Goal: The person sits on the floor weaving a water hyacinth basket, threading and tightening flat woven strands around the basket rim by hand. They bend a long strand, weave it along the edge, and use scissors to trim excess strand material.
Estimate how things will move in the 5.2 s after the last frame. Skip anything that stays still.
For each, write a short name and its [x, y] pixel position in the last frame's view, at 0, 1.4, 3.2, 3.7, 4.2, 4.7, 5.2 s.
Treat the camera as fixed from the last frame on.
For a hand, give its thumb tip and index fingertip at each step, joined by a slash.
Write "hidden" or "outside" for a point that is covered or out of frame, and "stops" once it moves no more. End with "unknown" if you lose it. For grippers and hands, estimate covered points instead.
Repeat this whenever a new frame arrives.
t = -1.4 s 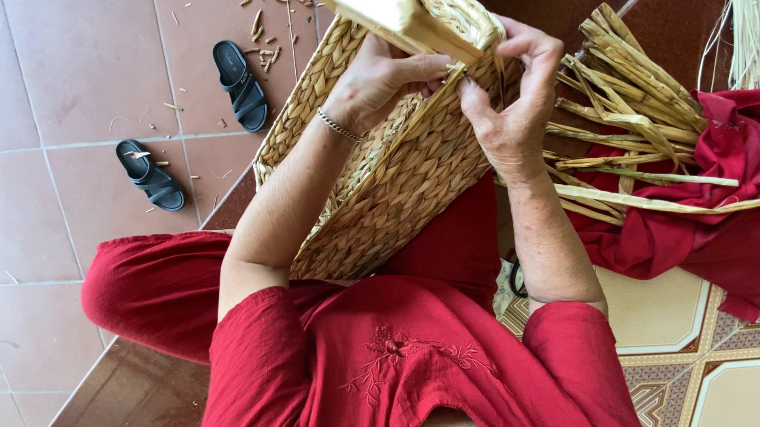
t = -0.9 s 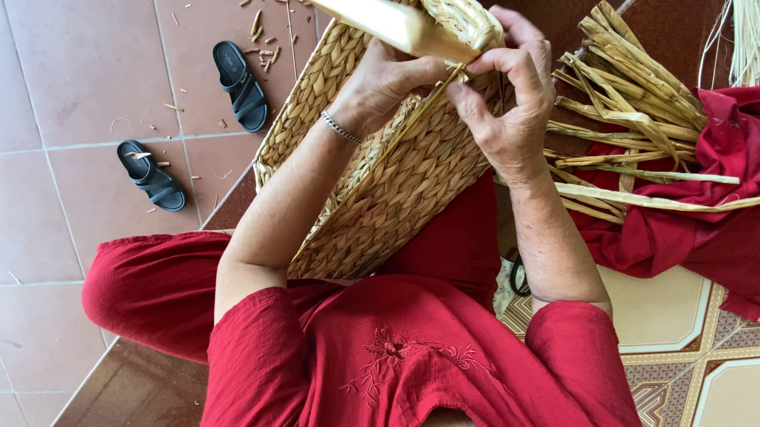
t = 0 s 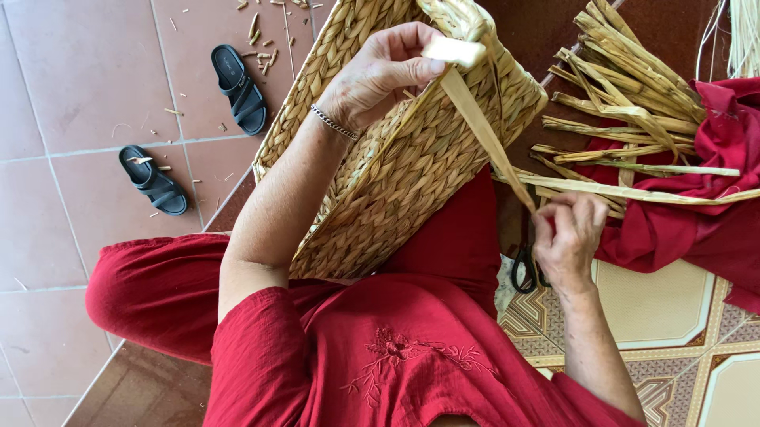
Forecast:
flat water hyacinth strand: [477, 121] [445, 152] [378, 34] [384, 29] [391, 30] [409, 30] [402, 31]
left hand: [436, 69]/[442, 52] [436, 73]/[420, 74] unknown
right hand: [539, 213]/[544, 217] [441, 189]/[452, 203] [455, 88]/[490, 28] [457, 83]/[492, 26] [452, 81]/[487, 28] [458, 84]/[494, 26] [453, 83]/[468, 75]

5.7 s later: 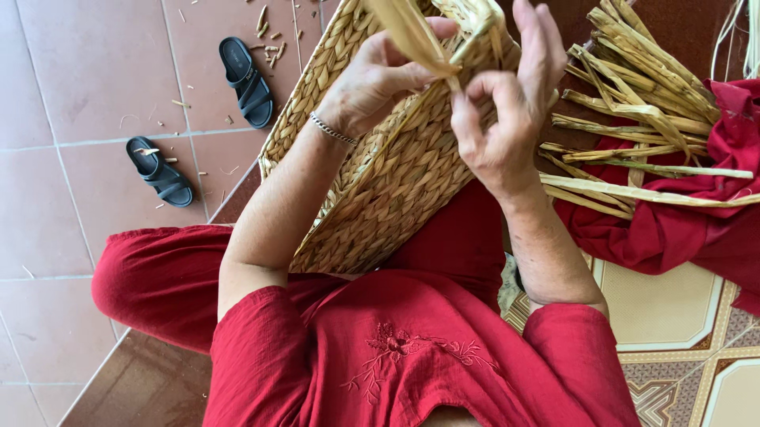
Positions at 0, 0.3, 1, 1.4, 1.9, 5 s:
flat water hyacinth strand: [404, 24] [453, 90] [470, 138] [466, 135] [436, 154] [451, 140]
black scissors: [519, 267] [519, 267] [519, 267] [519, 267] [519, 267] [547, 158]
left hand: [434, 75]/[448, 28] [433, 76]/[446, 44] [438, 59]/[443, 63] [444, 47]/[440, 45] [441, 73]/[429, 74] outside
right hand: [459, 83]/[473, 94] [498, 194]/[506, 199] [506, 234]/[514, 214] [465, 158]/[474, 159] [433, 187]/[446, 205] [520, 172]/[544, 145]

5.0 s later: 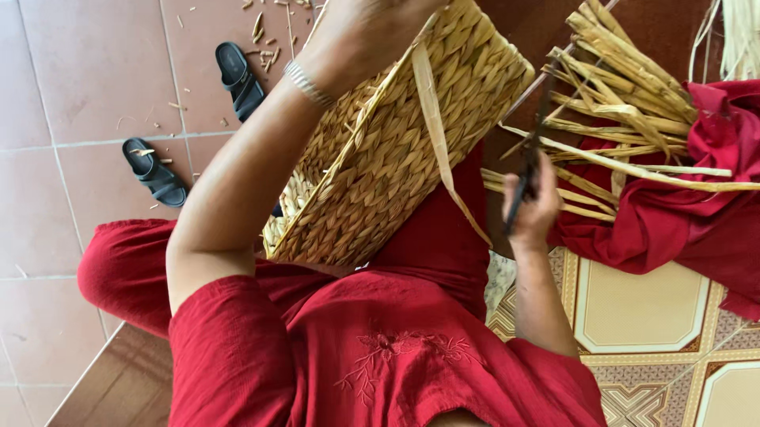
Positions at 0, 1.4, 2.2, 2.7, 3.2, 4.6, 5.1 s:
flat water hyacinth strand: [438, 142] [450, 131] [385, 19] [378, 18] [399, 18] [403, 19] [435, 36]
black scissors: [530, 160] [546, 227] stops
left hand: outside/[423, 9] [421, 89]/[425, 36] [365, 4]/[384, 22] unknown
right hand: [507, 175]/[530, 150] [455, 168]/[464, 194] [441, 34]/outside [454, 68]/outside [468, 69]/outside [445, 69]/[475, 55] [490, 121]/[500, 129]

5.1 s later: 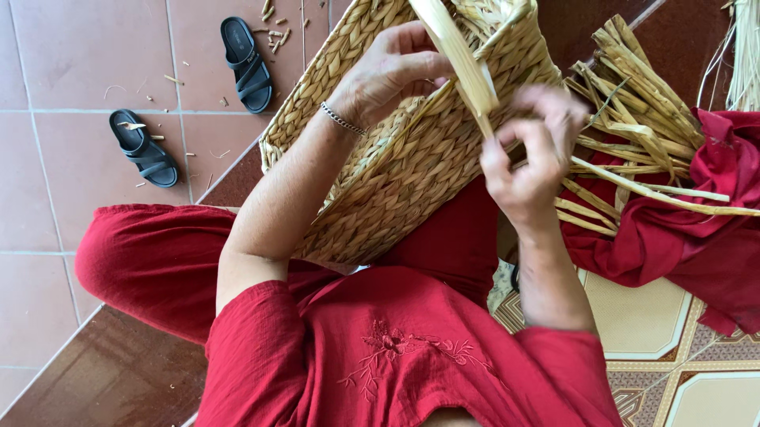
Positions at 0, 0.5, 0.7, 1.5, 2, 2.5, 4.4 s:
flat water hyacinth strand: [451, 47] [472, 118] [468, 124] [463, 133] [447, 142] [445, 141] [465, 57]
left hand: [449, 61]/[455, 48] [449, 75]/[452, 52] [449, 75]/[450, 56] [459, 55]/[448, 56] [445, 78]/[439, 73] [439, 89]/[439, 64] unknown
right hand: [496, 135]/[505, 143] [504, 231]/[505, 229] [495, 232]/[496, 232] [459, 146]/[467, 156] [438, 166]/[443, 179] [433, 191]/[443, 200] [480, 99]/[565, 32]

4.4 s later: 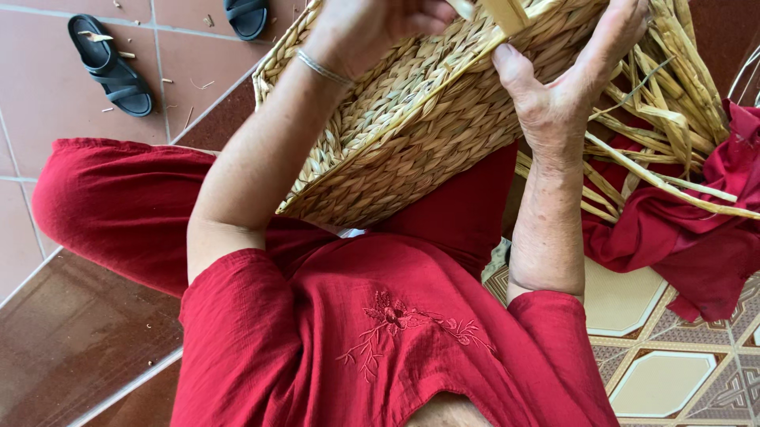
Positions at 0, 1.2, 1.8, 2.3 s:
flat water hyacinth strand: [501, 12] [480, 12] [489, 49] [484, 115]
right hand: [508, 64]/outside [479, 67]/[511, 67] [507, 177]/[514, 180] [495, 211]/[502, 204]

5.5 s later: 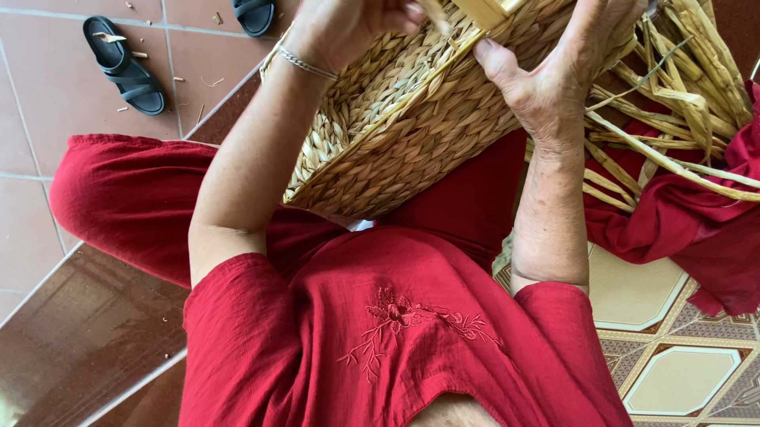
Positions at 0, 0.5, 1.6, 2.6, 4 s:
flat water hyacinth strand: [477, 12] [478, 5] [476, 5] [471, 52] [445, 131]
left hand: outside outside/[451, 10] [465, 27]/[467, 22] [460, 39]/[475, 17] [449, 60]/[449, 46]
right hand: [489, 59]/outside [491, 59]/outside [480, 60]/outside [500, 163]/[507, 163] [435, 145]/[446, 168]

